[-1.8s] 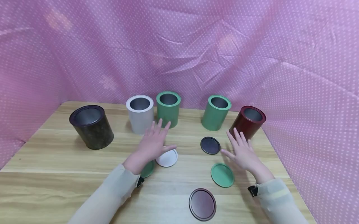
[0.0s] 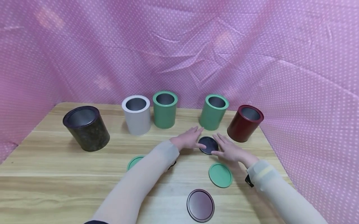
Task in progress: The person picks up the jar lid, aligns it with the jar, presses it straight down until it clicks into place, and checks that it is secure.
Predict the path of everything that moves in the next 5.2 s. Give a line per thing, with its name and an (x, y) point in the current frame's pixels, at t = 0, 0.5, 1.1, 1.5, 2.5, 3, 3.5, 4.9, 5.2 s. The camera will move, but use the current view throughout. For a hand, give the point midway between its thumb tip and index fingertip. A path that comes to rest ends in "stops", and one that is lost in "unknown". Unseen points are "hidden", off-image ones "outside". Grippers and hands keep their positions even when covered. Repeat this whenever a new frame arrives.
black round jar lid: (209, 146) (209, 146) (209, 146) (208, 146) (207, 145) (207, 139) (206, 133) (165, 125) (149, 124)
right hand: (210, 143) (210, 143) (210, 145) (210, 146) (208, 145) (208, 139) (207, 133) (169, 122) (155, 122)

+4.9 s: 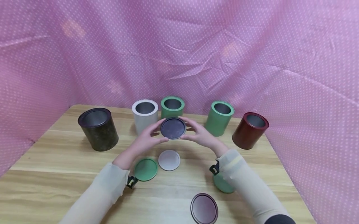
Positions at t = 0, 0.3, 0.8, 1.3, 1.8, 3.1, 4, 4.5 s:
black round jar lid: (173, 128) (159, 127) (138, 123) (122, 113) (113, 107) (93, 113) (93, 117) (93, 119)
left hand: (165, 128) (151, 127) (130, 124) (114, 114) (103, 108) (80, 113) (84, 116) (83, 119)
right hand: (177, 126) (164, 126) (146, 120) (130, 111) (120, 105) (99, 111) (99, 114) (99, 117)

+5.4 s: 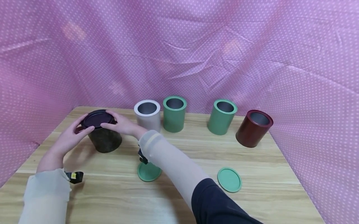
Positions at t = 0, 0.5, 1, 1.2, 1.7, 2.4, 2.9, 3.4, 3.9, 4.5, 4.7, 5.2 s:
left hand: (88, 119) (87, 119) (88, 119) (88, 119) (89, 119) (90, 116) (89, 118) (87, 123) (87, 119) (94, 113) (98, 113) (116, 121)

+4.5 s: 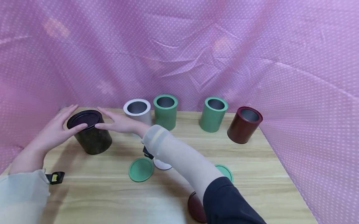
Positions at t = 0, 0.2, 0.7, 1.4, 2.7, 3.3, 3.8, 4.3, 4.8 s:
left hand: (80, 114) (85, 114) (104, 122) (139, 137) (161, 156) (160, 160) unknown
right hand: (95, 115) (100, 116) (125, 126) (159, 140) (169, 156) stops

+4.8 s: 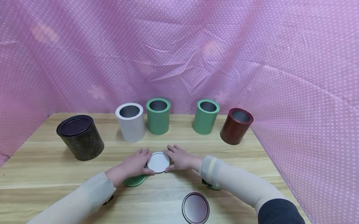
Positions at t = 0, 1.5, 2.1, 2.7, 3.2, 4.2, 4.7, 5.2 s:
white round jar lid: (158, 162) (147, 140) (137, 127) (133, 117) (131, 113) (131, 107) stops
left hand: (152, 163) (140, 140) (129, 128) (124, 117) (124, 113) (124, 107) stops
right hand: (161, 160) (152, 138) (144, 125) (140, 115) (138, 111) unknown

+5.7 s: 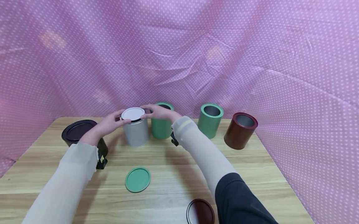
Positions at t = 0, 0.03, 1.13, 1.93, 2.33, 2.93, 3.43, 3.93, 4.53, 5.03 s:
left hand: (127, 114) (127, 114) (127, 111) (127, 112) (127, 114) (127, 113) (128, 113) (128, 111) (131, 114) (132, 122)

